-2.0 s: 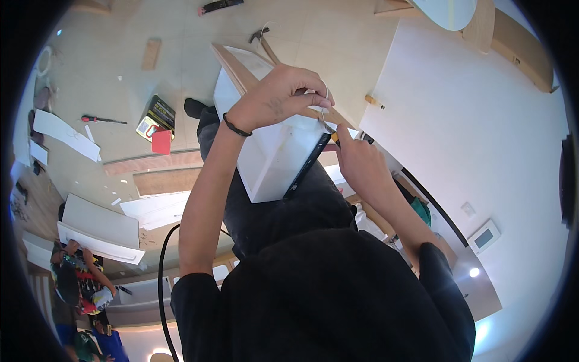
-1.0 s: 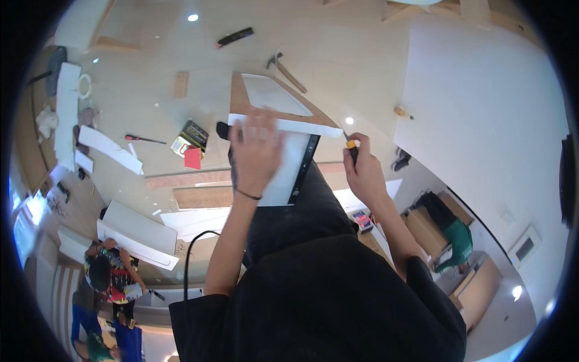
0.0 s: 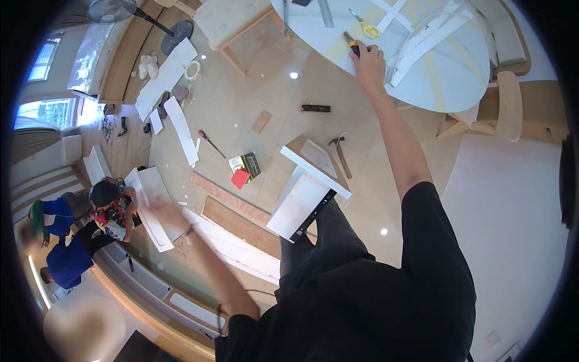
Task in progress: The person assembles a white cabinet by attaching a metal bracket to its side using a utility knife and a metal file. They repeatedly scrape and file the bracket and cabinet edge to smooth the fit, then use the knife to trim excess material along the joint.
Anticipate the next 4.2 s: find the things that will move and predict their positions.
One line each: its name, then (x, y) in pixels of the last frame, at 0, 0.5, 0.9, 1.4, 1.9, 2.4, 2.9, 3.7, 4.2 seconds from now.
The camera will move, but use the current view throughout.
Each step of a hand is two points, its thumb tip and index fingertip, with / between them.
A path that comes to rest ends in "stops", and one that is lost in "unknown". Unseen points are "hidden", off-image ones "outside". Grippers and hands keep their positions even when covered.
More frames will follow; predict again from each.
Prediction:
white drawer with wooden front and black rail: (308, 188) (308, 188) (308, 188) (306, 182) (302, 185) (298, 179) (306, 182) (299, 193) (299, 194)
black and yellow utility knife: (356, 48) (365, 58) stops
metal hand plane: (316, 109) (316, 109) (316, 109) (316, 109) (316, 109) (314, 108) (334, 138) (348, 179) (309, 164)
left hand: (151, 194)/(138, 194) (137, 272)/(138, 262) (278, 269)/(273, 260) (288, 211)/(274, 206) (286, 222)/(270, 218) (279, 223)/(267, 220) (287, 209)/(276, 206) (297, 159)/(298, 162) (298, 158)/(300, 158)
right hand: (350, 55)/(356, 42) (371, 205)/(382, 192) (367, 260)/(368, 255) (365, 157)/(363, 152) (340, 138)/(338, 133) (312, 115)/(312, 103) (332, 129)/(324, 136) (339, 165)/(333, 161) (298, 143)/(301, 133)

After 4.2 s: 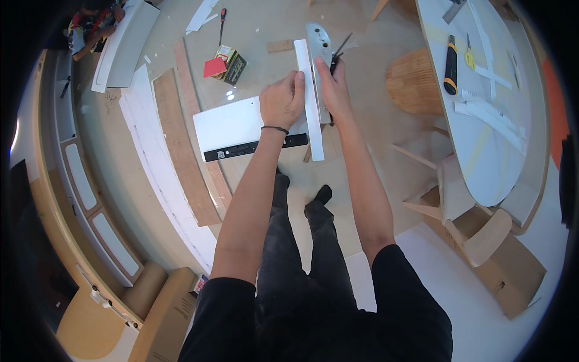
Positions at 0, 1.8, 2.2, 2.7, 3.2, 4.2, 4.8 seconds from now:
white drawer with wooden front and black rail: (258, 119) (261, 125) (264, 123) (264, 126) (264, 125) (272, 131) (272, 132)
metal hand plane: (322, 71) (312, 172) (325, 114) (319, 122) (329, 195) (329, 80) (322, 122)
left hand: (301, 74)/(299, 81) (309, 74)/(302, 86) (313, 74)/(305, 87) (312, 74)/(307, 84) (315, 81)/(309, 86) (308, 43)/(314, 44) (322, 37)/(325, 45)
right hand: (318, 57)/(325, 61) (327, 147)/(341, 142) (336, 84)/(353, 80) (328, 94)/(347, 90) (329, 185)/(343, 174) (333, 56)/(354, 60) (336, 104)/(353, 99)

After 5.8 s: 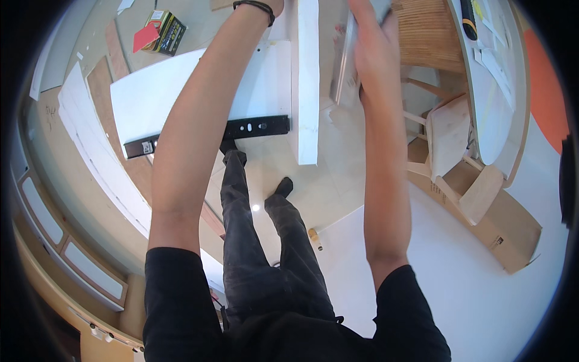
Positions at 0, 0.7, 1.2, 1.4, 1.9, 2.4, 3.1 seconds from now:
white drawer with wooden front and black rail: (226, 91) (230, 99) (231, 97) (230, 108) (225, 107) (228, 101) (231, 102)
metal hand plane: (355, 36) (350, 49) (348, 123) (343, 139) (335, 148) (340, 172) (343, 69)
right hand: outside/(360, 4) (333, 17)/(365, 17) (333, 115)/(355, 101) (327, 146)/(345, 123) (324, 148)/(333, 129) (330, 170)/(344, 146) (337, 64)/(342, 59)

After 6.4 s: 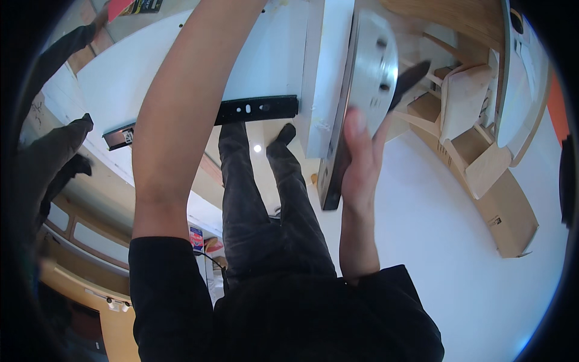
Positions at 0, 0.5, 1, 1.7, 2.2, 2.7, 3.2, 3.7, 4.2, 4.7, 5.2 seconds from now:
metal hand plane: (362, 100) (370, 94) (364, 120) (373, 89) (370, 109) (383, 76) (377, 102) (380, 99) (367, 126) (355, 148) (362, 218)
right hand: (349, 116)/(373, 80) (354, 118)/(377, 84) (353, 108)/(380, 82) (372, 87)/(373, 63) (359, 119)/(382, 82) (383, 84)/(384, 61) (371, 110)/(386, 76) (360, 132)/(373, 96) (358, 140)/(366, 106) (332, 173)/(353, 131) (371, 223)/(374, 190)

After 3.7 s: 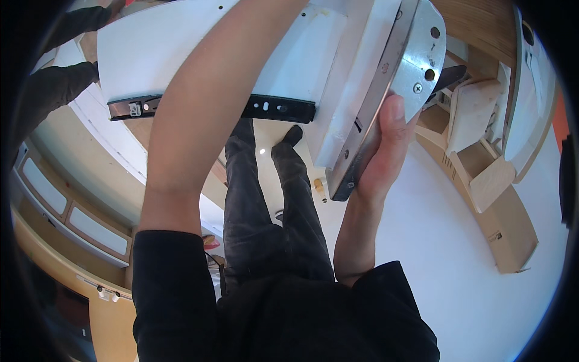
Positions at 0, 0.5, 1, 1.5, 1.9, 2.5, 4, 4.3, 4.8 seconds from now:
metal hand plane: (398, 95) (384, 121) (368, 146) (369, 221) (407, 282) (405, 329) (373, 105) (377, 108) (402, 55)
right hand: (379, 124)/(390, 94) (376, 133)/(383, 104) (345, 168)/(367, 130) (379, 226)/(382, 194) (416, 268)/(403, 228) (375, 344)/(414, 312) (385, 146)/(363, 86) (389, 142)/(364, 84) (419, 95)/(385, 52)

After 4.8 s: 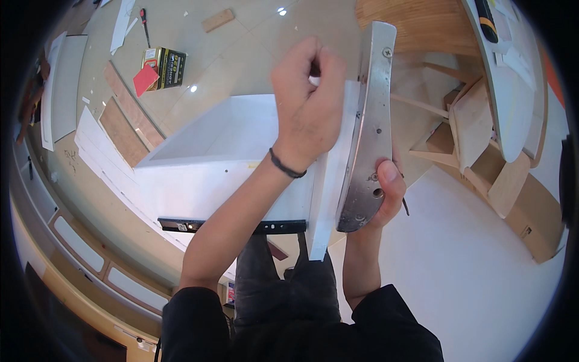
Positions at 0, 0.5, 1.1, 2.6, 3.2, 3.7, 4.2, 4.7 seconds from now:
white drawer with wooden front and black rail: (253, 172) (254, 166) (258, 155) (256, 166) (254, 163) (251, 163) (260, 161) (259, 162)
metal hand plane: (371, 136) (373, 119) (366, 160) (356, 69) (341, 150) (370, 120) (379, 143) (387, 111)
left hand: (334, 42)/(323, 71) (341, 31)/(325, 58) (334, 20)/(326, 51) (312, 13)/(311, 50) outside/(313, 46) (322, 1)/(332, 43) (335, 14)/(337, 50) (337, 17)/(337, 46)
right hand: (383, 180)/(362, 129) (386, 163)/(367, 119) (380, 181)/(366, 127) (388, 79)/(366, 46) (355, 201)/(355, 130) (392, 146)/(373, 93) (392, 166)/(379, 112) (400, 151)/(391, 97)

